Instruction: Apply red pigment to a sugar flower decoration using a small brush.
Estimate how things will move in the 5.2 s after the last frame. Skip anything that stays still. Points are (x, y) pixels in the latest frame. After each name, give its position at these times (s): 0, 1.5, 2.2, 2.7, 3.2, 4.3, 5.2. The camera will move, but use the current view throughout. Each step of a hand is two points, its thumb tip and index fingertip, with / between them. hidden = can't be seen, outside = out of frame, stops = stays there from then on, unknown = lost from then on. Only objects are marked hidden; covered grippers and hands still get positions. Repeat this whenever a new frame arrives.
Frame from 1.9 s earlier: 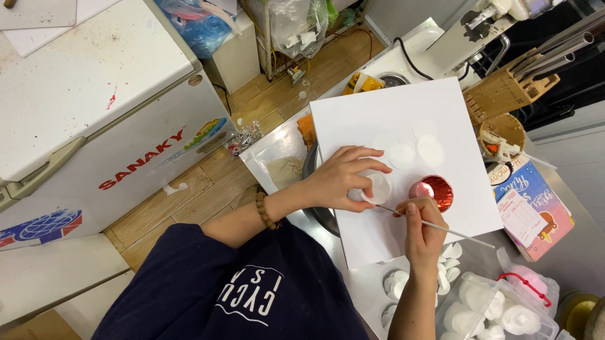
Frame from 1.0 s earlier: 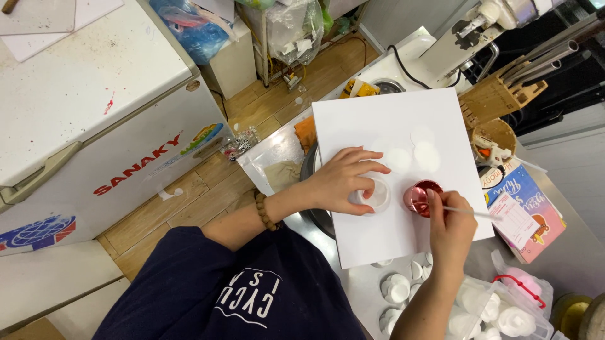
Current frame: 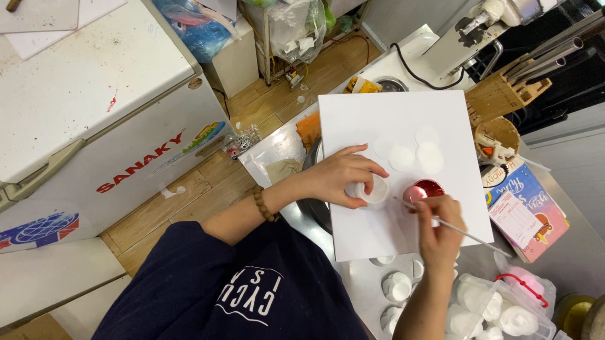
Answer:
small white-handled paintbrush: (452, 227) (485, 238) (418, 231) (416, 229) (464, 218) (431, 227) (467, 265)
white sugar flower: (372, 190) (362, 194) (365, 190) (364, 190) (361, 195) (360, 192) (363, 173)
left hand: (361, 204)/(355, 193) (342, 210)/(388, 183) (358, 208)/(378, 178) (356, 207)/(378, 179) (341, 208)/(390, 179) (356, 212)/(384, 179) (362, 195)/(363, 174)
right hand: (421, 202)/(421, 209) (449, 204)/(443, 209) (384, 207)/(381, 212) (378, 209)/(380, 212) (452, 197)/(446, 208) (394, 204)/(392, 209) (471, 247)/(462, 243)

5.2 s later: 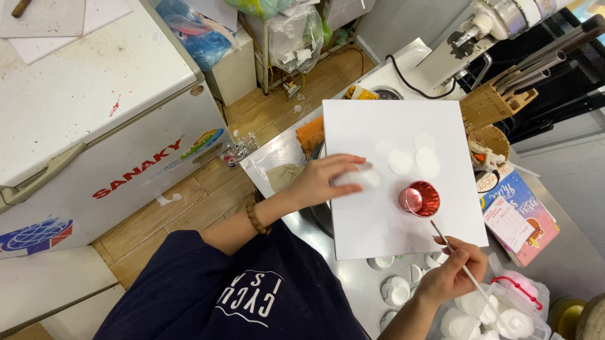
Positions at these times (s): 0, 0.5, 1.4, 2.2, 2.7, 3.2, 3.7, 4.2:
small white-handled paintbrush: (464, 268) (399, 235) (380, 225) (422, 237) (435, 256) (387, 238) (378, 240) hidden
white sugar flower: (362, 178) (365, 201) (355, 199) (383, 190) (412, 206) (371, 198) (359, 171) (352, 170)
metal ring cutter: hidden (364, 206) (354, 205) (387, 208) (412, 222) (366, 204) (355, 194) hidden
left hand: (361, 200)/(363, 180) (359, 190)/(364, 190) (359, 183)/(357, 177) (365, 197)/(384, 172) (393, 250)/(412, 195) (351, 191)/(384, 169) (345, 164)/(347, 152) (340, 149)/(346, 140)
right hand: (467, 250)/(459, 247) (379, 206)/(391, 209) (365, 192)/(371, 200) (402, 204)/(422, 220) (423, 220)/(439, 236) (383, 197)/(387, 216) (375, 201)/(384, 224) unknown

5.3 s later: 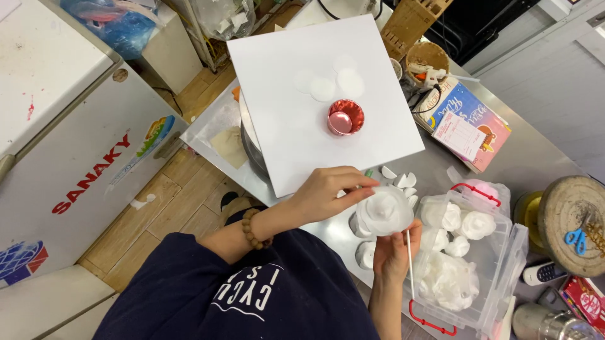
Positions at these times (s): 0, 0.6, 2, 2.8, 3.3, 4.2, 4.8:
small white-handled paintbrush: (409, 263) (476, 223) (406, 186) (391, 173) (391, 173) (394, 165) (408, 185)
white sugar flower: (385, 210) (449, 194) hidden hidden hidden hidden hidden
white square board: (323, 100) (323, 100) (360, 127) (335, 134) (344, 129) (334, 117) (317, 104)
red foil cup: (345, 117) (345, 117) (345, 117) (395, 135) (397, 130) (388, 114) (374, 100)
thin white petal discs: (336, 84) (336, 84) (336, 84) (353, 112) (366, 106) (360, 114) (354, 119)
left hand: (369, 193)/(374, 185) (341, 216)/(346, 205) (315, 203)/(323, 184) (337, 140)/(338, 110) (357, 105)/(366, 78) (341, 124)/(369, 106) (342, 127)/(359, 110)
right hand: (399, 231)/(406, 226) (461, 197)/(470, 199) (372, 179)/(425, 149) (376, 154)/(421, 140) (381, 152)/(422, 141) (380, 146)/(415, 132) (399, 159)/(418, 152)

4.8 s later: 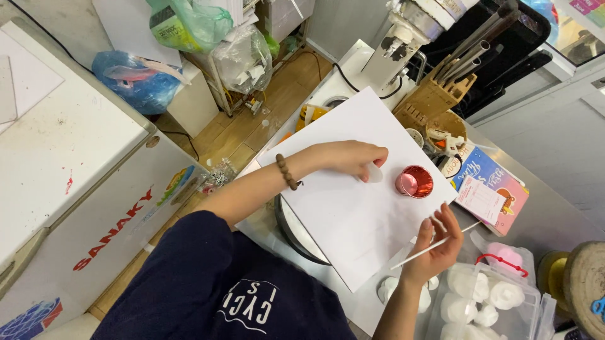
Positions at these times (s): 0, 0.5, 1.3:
small white-handled paintbrush: (436, 245) (384, 258) (366, 245)
thin white petal discs: (373, 173) (383, 227) (364, 225)
left hand: (363, 181)/(378, 165) (370, 221)/(390, 204) (350, 229)/(377, 210)
right hand: (425, 219)/(443, 212) (377, 235)/(386, 229) (355, 224)/(368, 214)

